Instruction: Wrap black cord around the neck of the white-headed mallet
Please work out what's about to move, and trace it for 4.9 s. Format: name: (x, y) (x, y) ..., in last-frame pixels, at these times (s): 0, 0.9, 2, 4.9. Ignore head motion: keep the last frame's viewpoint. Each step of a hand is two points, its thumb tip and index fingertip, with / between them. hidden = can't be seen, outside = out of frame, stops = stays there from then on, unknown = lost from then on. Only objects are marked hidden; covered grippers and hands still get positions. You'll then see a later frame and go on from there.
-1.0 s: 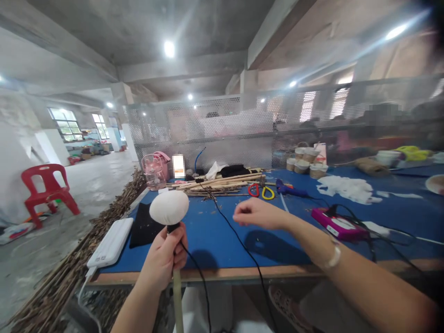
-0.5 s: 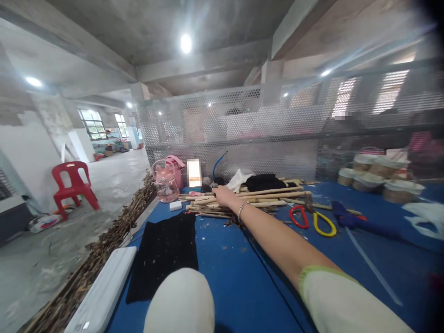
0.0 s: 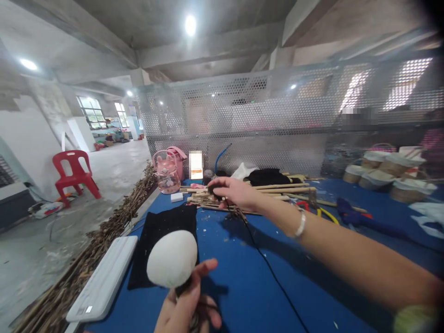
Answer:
white-headed mallet with wooden handle: hidden (219, 287) (213, 294) outside
black cord: (255, 242) (239, 264) (258, 297) outside
right hand: (213, 191)/(208, 187) (245, 279)/(244, 264) (274, 301)/(281, 318) outside

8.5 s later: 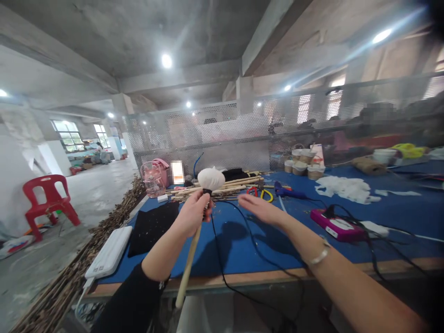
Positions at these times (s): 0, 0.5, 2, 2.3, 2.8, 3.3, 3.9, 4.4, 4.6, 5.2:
white-headed mallet with wooden handle: (203, 205) (199, 189) (210, 210) (205, 209) (205, 207) (211, 211) (206, 208) (211, 211) (212, 212) (208, 206)
black cord: (251, 236) (240, 231) (248, 246) (248, 243) (247, 247) (251, 254) (249, 245) stops
left hand: (213, 195)/(211, 199) (204, 189)/(205, 189) (211, 198)/(213, 203) (213, 200)/(207, 199) (211, 198)/(208, 199) (211, 200)/(218, 207) (212, 200)/(207, 200) (211, 199)/(216, 204) (214, 203)/(211, 203) (215, 205)/(209, 199)
right hand: (239, 200)/(238, 208) (205, 189)/(211, 196) (212, 196)/(225, 201) (213, 193)/(223, 203) (211, 193)/(221, 203) (211, 196)/(213, 201) (214, 196)/(218, 199) (215, 197)/(216, 200) (211, 197)/(217, 202) (216, 196)/(219, 199)

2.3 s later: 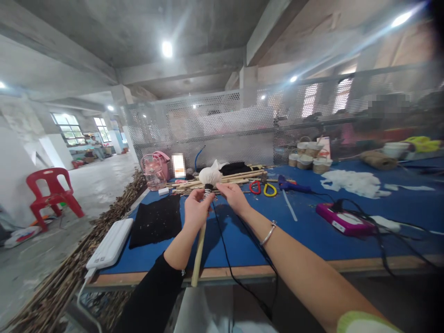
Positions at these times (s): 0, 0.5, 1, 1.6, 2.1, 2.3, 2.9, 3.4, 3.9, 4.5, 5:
white-headed mallet with wooden handle: (207, 202) (207, 200) (213, 204) (208, 201) (213, 203) (214, 205) (211, 199) (216, 208) (215, 208) (215, 207) (211, 207)
black cord: (251, 237) (251, 241) (255, 247) (252, 238) (253, 243) (253, 242) (253, 241) (249, 245) stops
left hand: (215, 193)/(209, 192) (214, 190)/(211, 191) (213, 192)/(220, 200) (215, 193)/(209, 192) (214, 192)/(219, 197) (217, 195)/(213, 195) (218, 197)/(212, 192) (218, 196)/(224, 203) (217, 198)/(212, 195) (221, 202)/(214, 203) (216, 195)/(218, 202)
right hand: (215, 185)/(226, 195) (214, 186)/(223, 195) (213, 188)/(216, 194) (217, 188)/(221, 191) (217, 189)/(218, 193) (213, 190)/(219, 195) (219, 189)/(222, 192) (218, 191)/(218, 196) stops

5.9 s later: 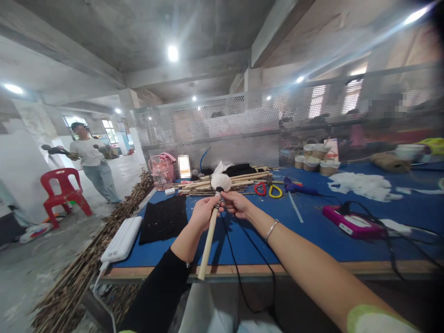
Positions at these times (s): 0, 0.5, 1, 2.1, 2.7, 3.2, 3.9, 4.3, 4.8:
left hand: (221, 195)/(223, 202) (209, 193)/(215, 194) (226, 200)/(219, 198) (210, 196)/(214, 194) (224, 200)/(217, 199) (226, 196)/(225, 202) (221, 196)/(216, 193) (222, 197)/(217, 192) (219, 193)/(221, 196)

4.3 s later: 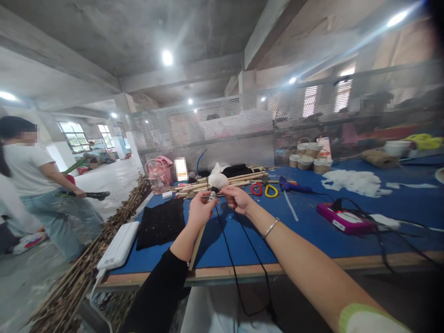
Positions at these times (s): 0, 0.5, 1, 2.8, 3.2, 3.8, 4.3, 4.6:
white-headed mallet with wooden handle: (211, 202) (214, 204) (212, 206) (174, 259) (182, 255) (203, 233) (208, 239) (212, 238)
black cord: (251, 245) (249, 245) (248, 245) (224, 282) (222, 283) (242, 285) (239, 272) (236, 265)
left hand: (218, 199)/(213, 194) (215, 195)/(217, 198) (210, 197)/(210, 198) (180, 256)/(182, 258) (189, 245)/(194, 252) (213, 233)/(214, 239) (216, 231)/(210, 236) (218, 226)/(216, 226)
right hand: (221, 190)/(222, 193) (219, 193)/(223, 196) (216, 195)/(224, 197) outside unknown

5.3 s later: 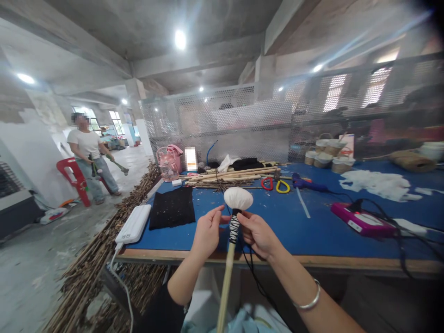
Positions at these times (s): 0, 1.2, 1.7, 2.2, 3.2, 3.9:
black cord: (250, 261) (252, 264) (255, 270) (255, 268) (256, 269) (258, 274)
left hand: (225, 213)/(228, 211) (233, 227)/(231, 234) (232, 228)/(234, 234) (235, 227)/(230, 216) (239, 232)/(233, 221) (236, 230)/(237, 231)
right hand: (235, 214)/(235, 218) (238, 218)/(246, 222) (235, 221)/(237, 225) (235, 217)/(237, 224) (242, 223)/(240, 229) (239, 227)/(236, 228)

